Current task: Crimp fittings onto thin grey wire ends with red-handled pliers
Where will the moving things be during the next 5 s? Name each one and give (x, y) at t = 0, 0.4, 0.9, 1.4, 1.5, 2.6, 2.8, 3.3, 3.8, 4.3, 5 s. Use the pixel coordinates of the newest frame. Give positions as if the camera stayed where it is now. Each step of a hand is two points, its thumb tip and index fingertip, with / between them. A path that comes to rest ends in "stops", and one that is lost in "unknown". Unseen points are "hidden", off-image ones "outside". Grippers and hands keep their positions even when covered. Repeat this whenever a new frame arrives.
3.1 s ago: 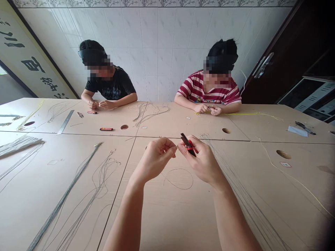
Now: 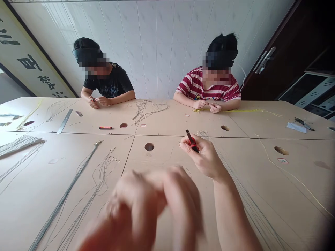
red-handled pliers: (193, 143) (191, 146) (188, 148) (187, 150) (187, 150) (185, 147) (185, 147) (189, 145) (200, 137) (203, 144) (191, 149)
thin grey wire: hidden (171, 167) (171, 167) (171, 167) (171, 167) (169, 167) (170, 167) (170, 168) (171, 169) (171, 171) (158, 175)
right hand: (182, 143)/(185, 150) (179, 146)/(184, 153) (178, 148)/(183, 154) (179, 149)/(183, 155) (179, 149)/(181, 154) (176, 146)/(182, 154) (176, 147)/(182, 154) (178, 144)/(183, 150) (187, 136)/(188, 141) (195, 135)/(195, 139) (183, 142)/(182, 147)

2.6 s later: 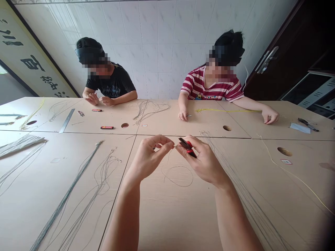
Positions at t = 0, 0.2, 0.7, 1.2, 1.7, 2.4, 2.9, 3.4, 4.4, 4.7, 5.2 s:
red-handled pliers: (188, 147) (188, 147) (192, 145) (203, 137) (206, 145) (194, 149) (199, 160) (207, 153) (194, 158) (199, 156) (199, 156)
thin grey wire: (172, 167) (172, 167) (172, 168) (173, 169) (174, 171) (160, 176) (170, 152) (184, 159) (171, 155) (181, 154) (182, 159)
left hand: (173, 142)/(174, 148) (176, 145)/(175, 150) (176, 140)/(179, 145) (177, 141)/(179, 149) (184, 149)/(184, 157) (136, 130)/(136, 126) (151, 128)/(161, 129) (186, 163)/(191, 182) (153, 131)/(166, 135) (181, 143)/(186, 157) (181, 157)/(182, 170)
right hand: (178, 146)/(184, 154) (178, 147)/(184, 154) (181, 144)/(186, 150) (190, 136)/(190, 142) (198, 135)/(198, 139) (185, 142)/(184, 147) (184, 158)/(183, 165) (198, 145)/(198, 150) (182, 152)/(182, 159) (187, 151)/(187, 158) (188, 151)/(188, 160)

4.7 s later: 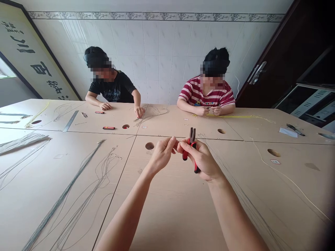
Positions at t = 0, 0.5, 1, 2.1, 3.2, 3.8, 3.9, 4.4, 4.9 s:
red-handled pliers: (192, 146) (191, 146) (189, 147) (181, 149) (179, 150) stops
left hand: (177, 137)/(181, 150) (176, 149)/(178, 162) (180, 151)/(176, 171) (171, 140)/(175, 147) (169, 142)/(169, 147) stops
right hand: (181, 142)/(181, 149) (182, 141)/(182, 150) (180, 141)/(178, 146) (174, 146)/(174, 148) stops

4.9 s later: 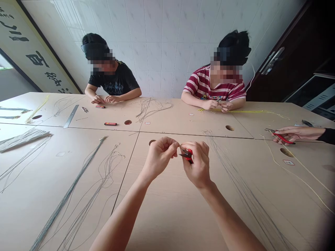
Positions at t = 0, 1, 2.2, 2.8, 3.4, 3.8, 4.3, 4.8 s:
red-handled pliers: (187, 155) (190, 173) (186, 170) (186, 170) (186, 171) stops
thin grey wire: (180, 146) (176, 147) (175, 157) (176, 157) (176, 158) hidden hidden hidden
left hand: (177, 143)/(177, 149) (174, 147)/(175, 150) (173, 159)/(175, 159) (174, 159)/(176, 160) (174, 160)/(176, 160) (176, 161)/(178, 161) stops
right hand: (184, 149)/(182, 151) (183, 163)/(184, 173) (186, 175)/(186, 175) (187, 175)/(186, 175) (187, 176)/(188, 176) stops

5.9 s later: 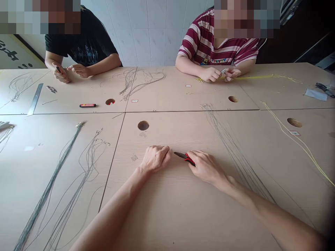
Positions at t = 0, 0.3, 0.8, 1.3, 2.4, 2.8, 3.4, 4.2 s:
red-handled pliers: (187, 158) (186, 159) (187, 160) (188, 161) (187, 160) (188, 161) (204, 158) (188, 147)
left hand: (169, 150)/(164, 159) (168, 146)/(163, 157) (167, 148)/(162, 158) (166, 149)/(161, 158) (166, 147)/(164, 155) (166, 149)/(165, 154) (159, 145)/(158, 151) (173, 132)/(160, 147)
right hand: (192, 161)/(189, 163) (191, 161)/(189, 164) (193, 162)/(191, 165) (194, 163)/(193, 167) (193, 163)/(193, 166) (194, 163)/(193, 167) (206, 163)/(206, 166) (178, 151)/(179, 152)

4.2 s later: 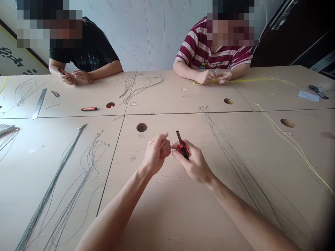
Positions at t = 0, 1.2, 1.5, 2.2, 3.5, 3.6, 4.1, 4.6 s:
red-handled pliers: (183, 147) (179, 150) (182, 150) (184, 150) (189, 168) stops
left hand: (169, 133)/(156, 148) (170, 135)/(162, 151) (169, 135)/(162, 150) (176, 143)/(170, 151) (172, 143)/(169, 148) (172, 143)/(169, 149) stops
right hand: (173, 151)/(174, 152) (170, 151)/(172, 154) (175, 150)/(176, 154) (177, 150)/(179, 155) (177, 169)/(184, 174) stops

